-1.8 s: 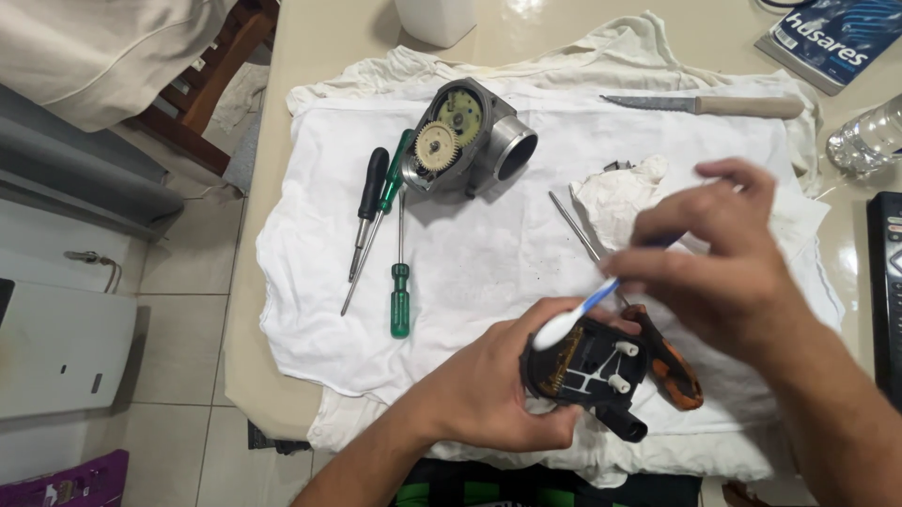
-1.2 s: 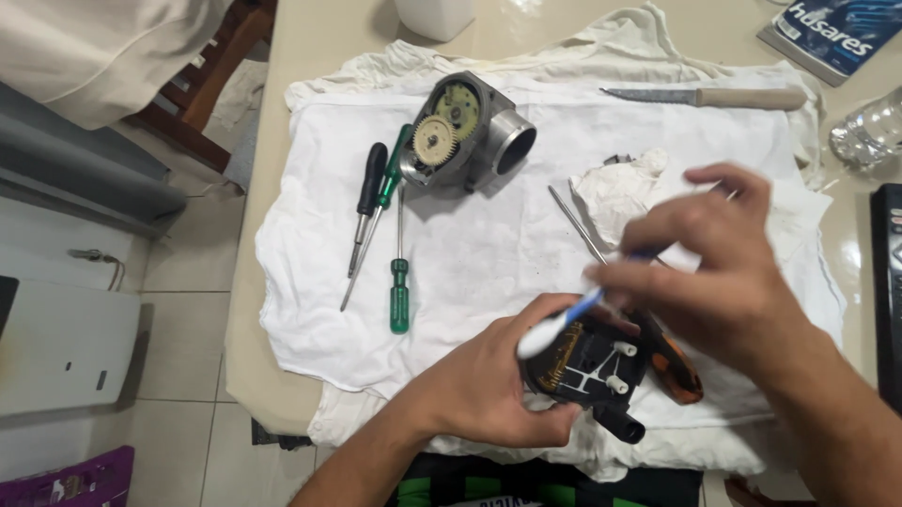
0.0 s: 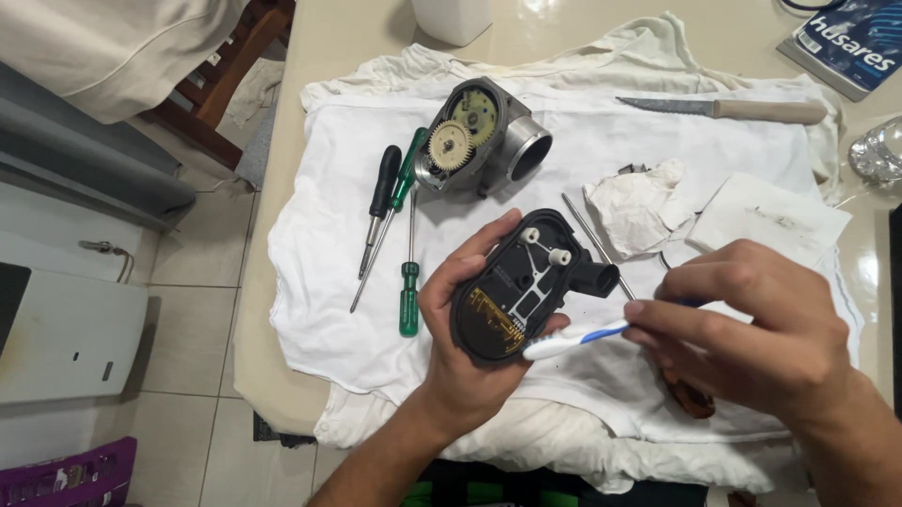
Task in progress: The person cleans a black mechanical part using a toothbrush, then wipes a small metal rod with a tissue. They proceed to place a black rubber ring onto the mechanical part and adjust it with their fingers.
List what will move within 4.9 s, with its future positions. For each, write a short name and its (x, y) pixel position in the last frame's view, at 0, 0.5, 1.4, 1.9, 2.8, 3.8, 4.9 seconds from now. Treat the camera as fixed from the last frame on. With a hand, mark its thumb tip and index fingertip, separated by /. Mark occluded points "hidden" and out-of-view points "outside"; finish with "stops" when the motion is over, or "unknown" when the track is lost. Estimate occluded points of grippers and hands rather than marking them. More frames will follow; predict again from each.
black plastic mechanical cover: (516, 286) (481, 292) (488, 293) (492, 295) (475, 291) (560, 315) (554, 327)
blue and white toothbrush: (627, 325) (626, 318) (621, 325) (679, 298) (630, 320) (752, 153) (754, 169)
folded white paper tissue: (769, 223) (769, 223) (769, 223) (769, 223) (769, 223) (769, 223) (782, 207)
black rubber ring: (665, 261) (665, 261) (665, 261) (665, 261) (665, 261) (665, 261) (731, 258)
left hand: (562, 325)/(483, 265) (523, 335)/(451, 285) (518, 330)/(451, 320) (531, 334)/(449, 315) (526, 333)/(436, 309) (552, 353)/(529, 272) (678, 273)/(677, 281)
right hand: (629, 322)/(633, 309) (624, 322)/(632, 306) (620, 333)/(627, 317) (688, 298)/(704, 282) (626, 333)/(646, 323) (773, 159)/(758, 136) (793, 227)/(778, 182)

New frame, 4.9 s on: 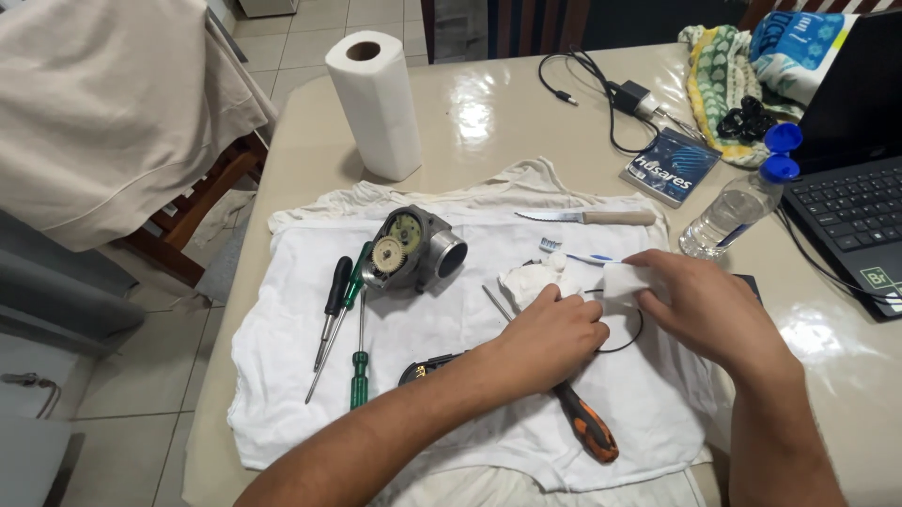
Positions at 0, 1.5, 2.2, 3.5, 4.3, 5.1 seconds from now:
folded white paper tissue: (626, 282) (578, 285) (612, 266) (599, 297) (590, 324) (598, 339)
black rubber ring: (615, 324) (523, 294) (536, 274) (542, 323) (552, 347) (544, 360)
left hand: (583, 341)/(584, 348) (552, 262)/(551, 250) (558, 286)/(560, 237) (565, 294)/(579, 283) (565, 286)/(570, 295) (569, 285)/(578, 289)
right hand: (648, 296)/(634, 266) (589, 267)/(579, 268) (624, 272)/(627, 251) (659, 278)/(594, 259) (584, 312)/(590, 322) (602, 318)/(608, 329)

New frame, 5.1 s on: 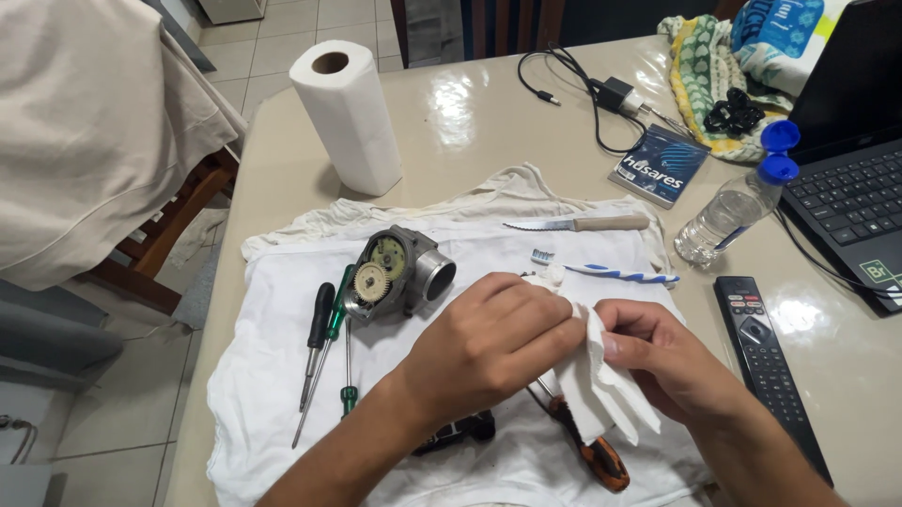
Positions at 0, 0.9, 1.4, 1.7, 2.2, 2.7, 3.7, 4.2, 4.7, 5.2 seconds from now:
black rubber ring: (543, 397) (557, 365) (562, 356) (549, 389) (561, 356) (564, 368) hidden hidden (561, 370) (563, 360)
left hand: (566, 324)/(575, 326) (559, 305)/(565, 309) (565, 306)/(569, 305) (578, 322)/(590, 304) (565, 307)/(558, 306) (563, 310)/(569, 307) (568, 324)/(584, 317) (582, 340)/(587, 309) (566, 324)/(569, 316) (556, 304)/(559, 302)

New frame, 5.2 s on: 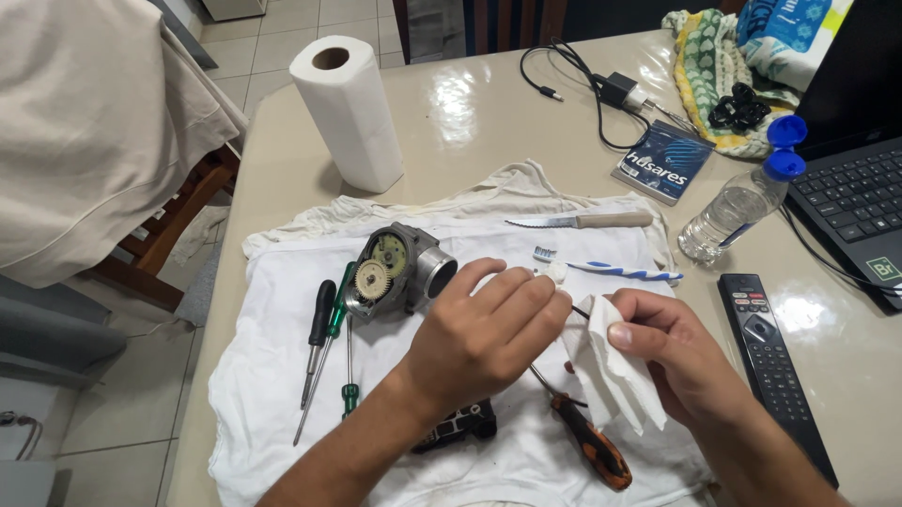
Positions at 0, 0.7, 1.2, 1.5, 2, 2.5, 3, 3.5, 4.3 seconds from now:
black rubber ring: (564, 358) (564, 357) (570, 378) (575, 398) (568, 390) (568, 362) (569, 392) hidden hidden
left hand: (557, 302)/(560, 300) (564, 305)/(563, 308) (572, 310)/(564, 318) (582, 326)/(593, 311) (582, 333)/(573, 317) (568, 311)/(567, 308) (580, 314)/(568, 324) (578, 321)/(576, 322) (583, 345)/(584, 315)

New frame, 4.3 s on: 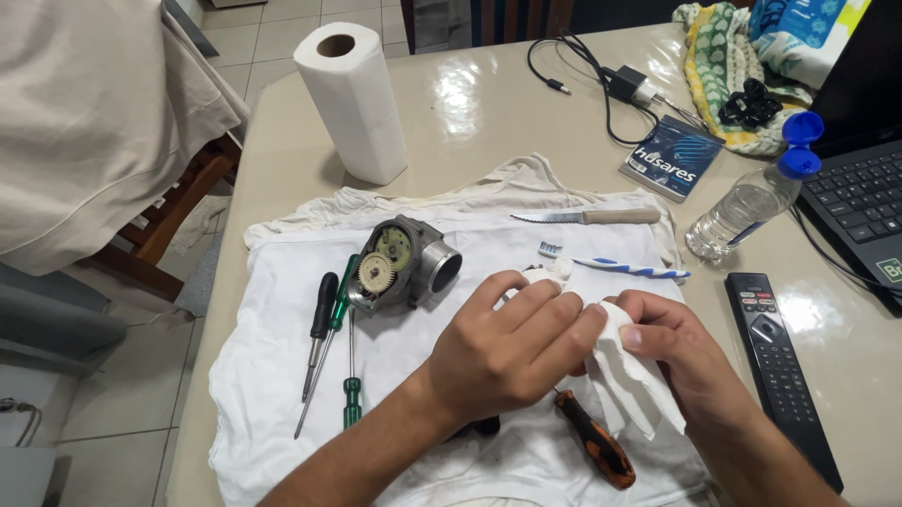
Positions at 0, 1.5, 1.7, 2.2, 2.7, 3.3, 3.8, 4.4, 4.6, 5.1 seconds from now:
black rubber ring: hidden hidden hidden (575, 358) (583, 391) (579, 393) hidden hidden hidden (595, 391)
left hand: (595, 344)/(595, 312) (586, 333)/(583, 325) (599, 329)/(604, 310) (566, 303)/(569, 316) (598, 329)/(594, 303) (573, 331)/(571, 328) (588, 322)/(595, 323) (599, 338)/(602, 311) (582, 314)/(587, 318) (599, 334)/(598, 309)

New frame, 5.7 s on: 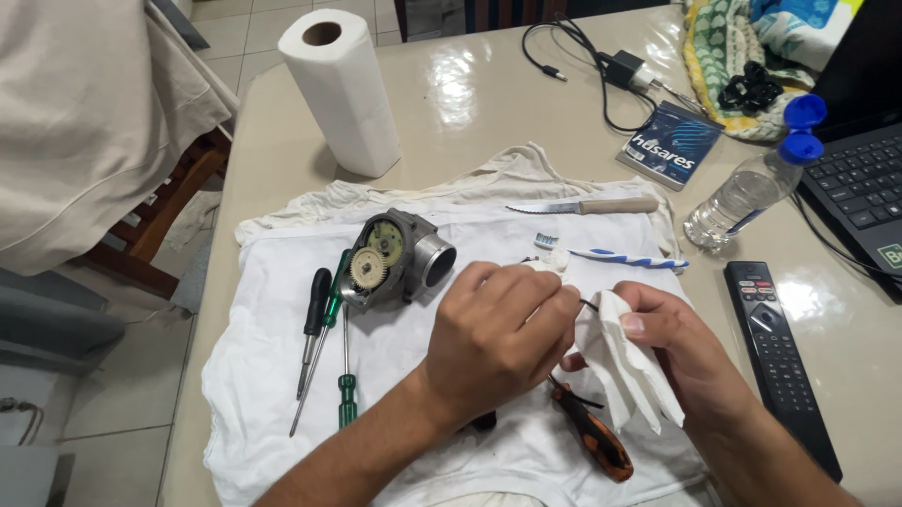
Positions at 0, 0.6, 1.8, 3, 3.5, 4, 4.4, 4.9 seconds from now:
folded white paper tissue: (627, 359) (632, 361) (604, 365) (596, 362) (605, 351) (654, 312) (640, 311) (580, 293)
black rubber ring: (574, 355) (574, 354) (598, 340) (569, 339) (596, 327) (555, 330) (620, 420) (592, 345)
left hand: (575, 312)/(572, 300) (564, 296)/(563, 302) (580, 342)/(586, 328) (562, 327)/(590, 265) (562, 314)/(577, 308) (541, 288)/(544, 280) (587, 378)/(593, 365) (571, 337)/(542, 336)
right hand: (621, 325)/(618, 333) (632, 325)/(624, 336) (619, 371)/(616, 363) (618, 386)/(620, 379) (636, 351)/(627, 337) (642, 300)/(625, 278) (673, 283)/(610, 270) (607, 318)/(570, 288)

